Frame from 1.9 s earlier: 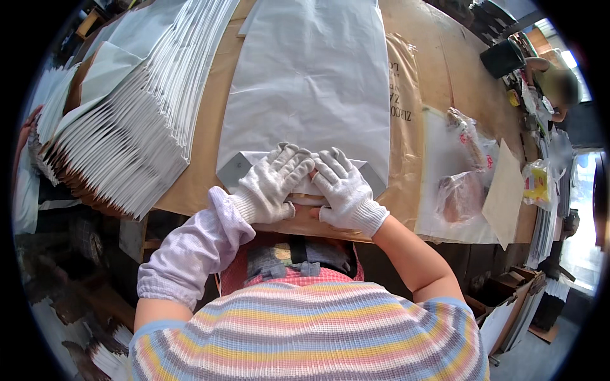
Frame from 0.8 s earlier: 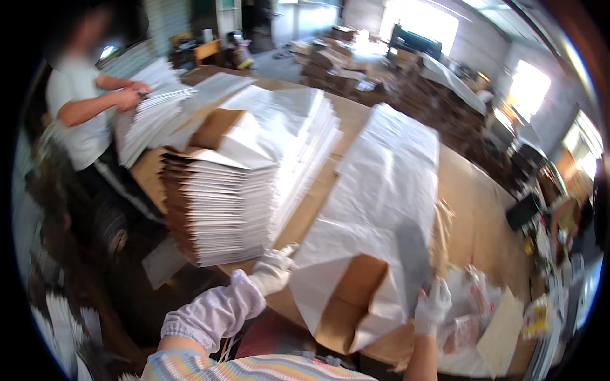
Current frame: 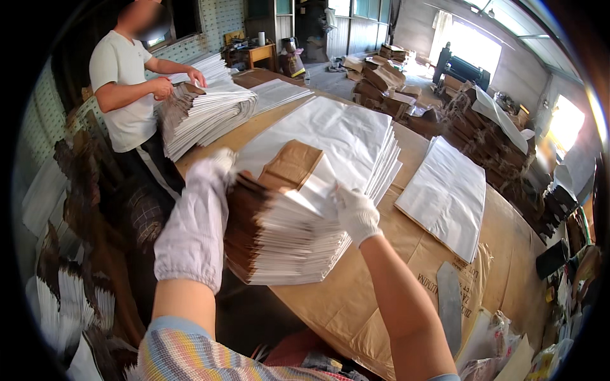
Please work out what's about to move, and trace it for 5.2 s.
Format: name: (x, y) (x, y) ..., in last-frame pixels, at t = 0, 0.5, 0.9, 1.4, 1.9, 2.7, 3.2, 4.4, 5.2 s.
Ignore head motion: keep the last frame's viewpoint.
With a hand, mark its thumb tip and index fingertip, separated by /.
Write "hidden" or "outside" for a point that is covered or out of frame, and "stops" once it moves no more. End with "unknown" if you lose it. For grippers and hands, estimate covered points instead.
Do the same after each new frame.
gray metal template plate: (450, 305) (443, 295) (445, 259) (455, 206) (455, 206) (451, 223) (422, 318) (432, 251) (432, 251)
stack of flat white paper bags: (444, 197) (444, 197) (444, 197) (444, 197) (446, 186) (445, 203) (428, 283) (435, 297) (434, 293)
white paper bag with brown lining: (444, 194) (444, 194) (444, 194) (444, 194) (448, 185) (449, 202) (429, 281) (449, 305) (445, 296)
left hand: (228, 160)/(229, 160) (299, 297)/(310, 281) (322, 321)/(336, 303) (324, 323)/(334, 305) (328, 323)/(334, 304) (326, 320)/(335, 302) (318, 290)/(320, 276) (335, 279)/(334, 274) (343, 290)/(358, 276)
right hand: (341, 200)/(341, 188) (432, 332)/(457, 327) (473, 277)/(472, 276) (436, 246)/(445, 229) (451, 235)/(450, 228) (451, 260)/(449, 260) (396, 373)/(402, 363) (434, 346)/(438, 340) (434, 339)/(437, 339)

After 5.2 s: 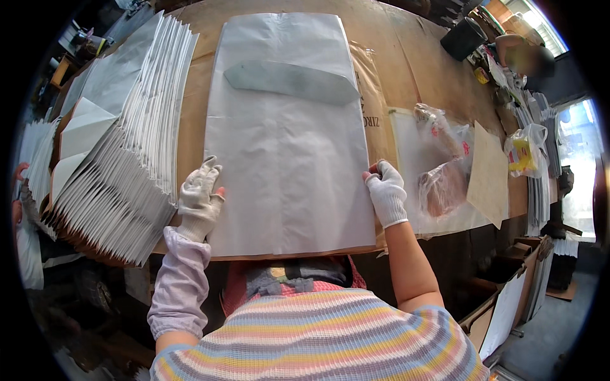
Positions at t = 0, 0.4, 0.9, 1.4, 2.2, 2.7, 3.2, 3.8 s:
white paper bag with brown lining: (287, 131) (289, 132) (284, 134) (283, 121) (279, 117) (282, 114) (285, 111) (278, 117)
left hand: (220, 190)/(219, 167) (220, 191)/(220, 167) (203, 192)/(216, 176) (208, 186)/(208, 191) (215, 174)/(209, 179) (282, 185)/(289, 144) (263, 177)/(247, 128) (260, 197)/(247, 144)
right hand: (366, 176)/(371, 174) (368, 174)/(370, 175) (364, 188)/(366, 187) (366, 174)/(366, 175) (351, 169)/(351, 149) (276, 177)/(271, 142) (342, 175)/(351, 139) (289, 200)/(289, 161)

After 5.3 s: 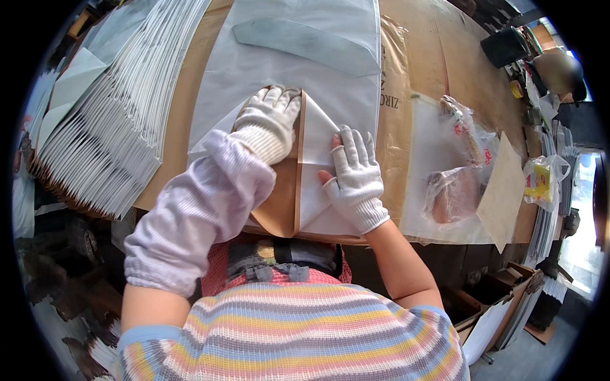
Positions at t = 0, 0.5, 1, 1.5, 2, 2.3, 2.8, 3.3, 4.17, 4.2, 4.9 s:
gray metal template plate: (307, 44) (307, 44) (307, 44) (307, 44) (307, 44) (307, 44) (307, 44) (307, 44) (276, 165) (281, 163) (265, 161)
white paper bag with brown lining: (295, 95) (291, 99) (291, 95) (295, 89) (294, 92) (283, 94) (288, 100) (286, 100) (291, 92) stops
left hand: (290, 127)/(291, 97) (306, 142)/(305, 108) (309, 140)/(320, 110) unknown
right hand: (324, 175)/(337, 137) (325, 170)/(337, 138) (319, 175)/(333, 144) (343, 199)/(362, 170) (316, 157)/(323, 126) (288, 162)/(280, 139) (247, 182)/(243, 166) (265, 112)/(265, 93) (346, 144)/(341, 139) (345, 147)/(342, 142) (325, 140)/(330, 136)

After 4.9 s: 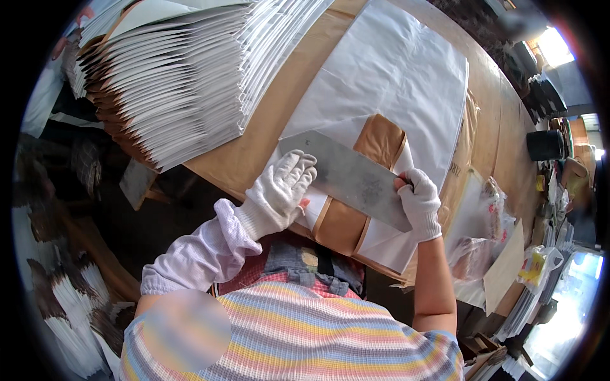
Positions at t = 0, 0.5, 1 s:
gray metal template plate: (347, 178) (358, 182) (359, 183)
right hand: (400, 182)/(405, 180) (352, 201)/(371, 167) (351, 204)/(368, 168)

